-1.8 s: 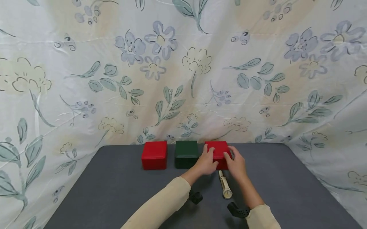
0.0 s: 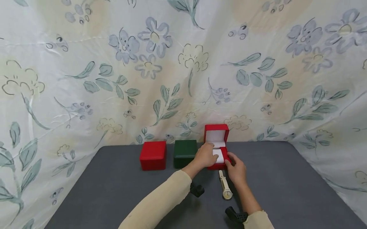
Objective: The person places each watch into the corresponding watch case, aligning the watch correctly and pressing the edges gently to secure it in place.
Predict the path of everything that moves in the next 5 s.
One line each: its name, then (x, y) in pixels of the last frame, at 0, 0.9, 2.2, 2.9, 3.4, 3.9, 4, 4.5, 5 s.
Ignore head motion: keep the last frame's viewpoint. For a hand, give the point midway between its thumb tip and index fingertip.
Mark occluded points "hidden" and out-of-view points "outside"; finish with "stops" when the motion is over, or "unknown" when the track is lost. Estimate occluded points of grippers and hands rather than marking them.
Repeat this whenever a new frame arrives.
white watch cushion: (218, 156) (220, 153) (192, 167) (192, 167) (193, 169) (195, 176) (196, 177) (191, 176) (193, 175)
cream and gold wristwatch: (226, 187) (226, 187) (226, 187) (224, 187) (225, 189) (217, 181) (213, 179) (200, 174) (199, 174)
left hand: (217, 151) (221, 153) (193, 166) (192, 166) (194, 167) (197, 174) (197, 175) (193, 174) (195, 173)
right hand: (229, 157) (227, 159) (232, 155) (224, 183) (224, 184) (218, 174) (214, 171) (197, 166) (196, 163)

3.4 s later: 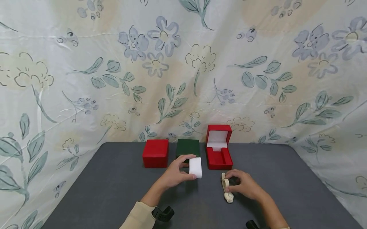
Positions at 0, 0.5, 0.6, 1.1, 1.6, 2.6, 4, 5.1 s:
white watch cushion: (196, 168) (198, 175) (199, 176) (193, 175) (196, 174) (185, 157) (193, 162) (216, 150)
cream and gold wristwatch: (227, 189) (220, 181) (216, 179) (203, 173) (202, 173) (191, 154) (196, 160) (217, 149)
left hand: (197, 166) (200, 173) (200, 174) (196, 173) (198, 172) (186, 155) (192, 161) (216, 150)
right hand: (226, 184) (221, 174) (217, 170) (201, 165) (200, 162) (195, 164) (198, 161) (222, 151)

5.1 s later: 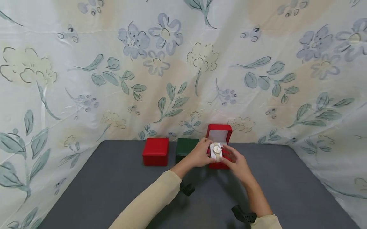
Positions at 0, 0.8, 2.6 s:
right hand: (222, 153) (228, 154) (237, 151)

